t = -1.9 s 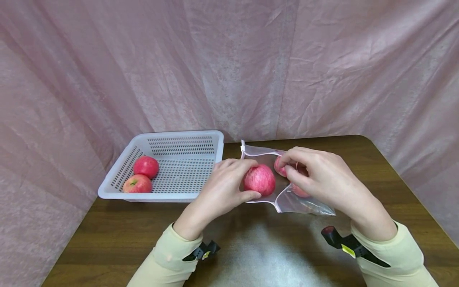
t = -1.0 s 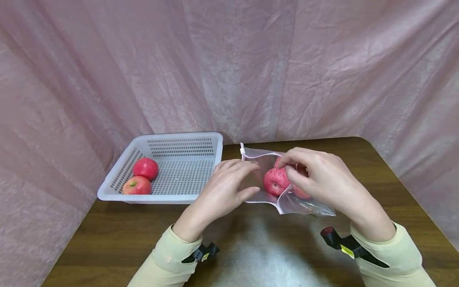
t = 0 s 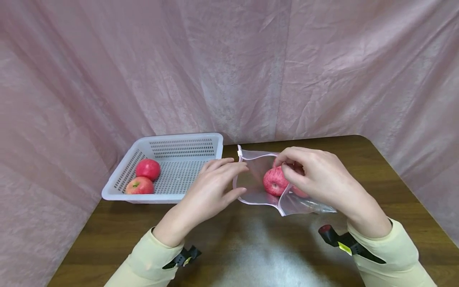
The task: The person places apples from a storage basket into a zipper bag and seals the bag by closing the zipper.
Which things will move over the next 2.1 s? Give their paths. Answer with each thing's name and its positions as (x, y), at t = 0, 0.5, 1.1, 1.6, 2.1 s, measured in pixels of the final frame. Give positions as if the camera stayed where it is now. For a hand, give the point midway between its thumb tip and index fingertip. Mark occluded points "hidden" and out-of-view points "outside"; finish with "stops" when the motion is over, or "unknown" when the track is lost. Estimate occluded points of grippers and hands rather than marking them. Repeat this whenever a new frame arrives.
left hand: (244, 179) (240, 181) (233, 180) (223, 174) unknown

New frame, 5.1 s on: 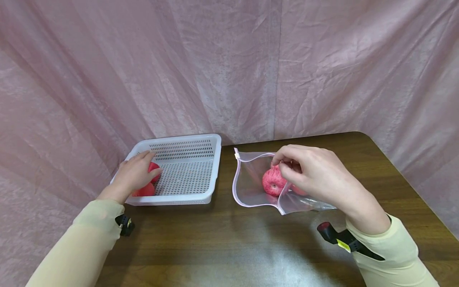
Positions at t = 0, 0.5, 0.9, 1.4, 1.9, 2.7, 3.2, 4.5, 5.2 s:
red apple: (153, 172) (153, 172) (152, 172) (153, 172) (153, 172) (155, 172) (156, 171) (158, 167) (167, 156)
left hand: (156, 162) (154, 163) (152, 165) (152, 167) (152, 170) (155, 171) (156, 171) (160, 166) (169, 156)

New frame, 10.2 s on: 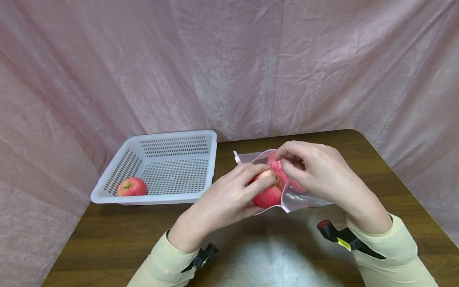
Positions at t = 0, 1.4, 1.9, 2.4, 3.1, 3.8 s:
red apple: (266, 190) (286, 198) stops
clear zipper bag: (283, 182) (280, 184) (277, 184) stops
left hand: (269, 194) (269, 188) (254, 186) (244, 184) (231, 176) (201, 169)

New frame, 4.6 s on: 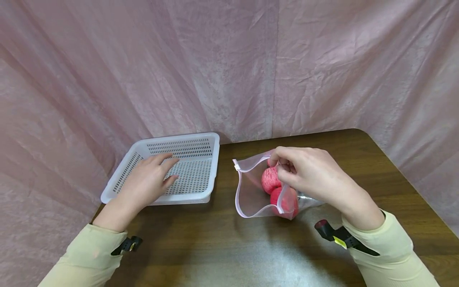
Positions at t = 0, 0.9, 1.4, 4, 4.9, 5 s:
red and yellow apple: hidden (144, 190) (144, 190) (146, 187) (157, 167) hidden
left hand: (177, 167) (155, 174) (150, 176) (144, 189) (158, 166) unknown

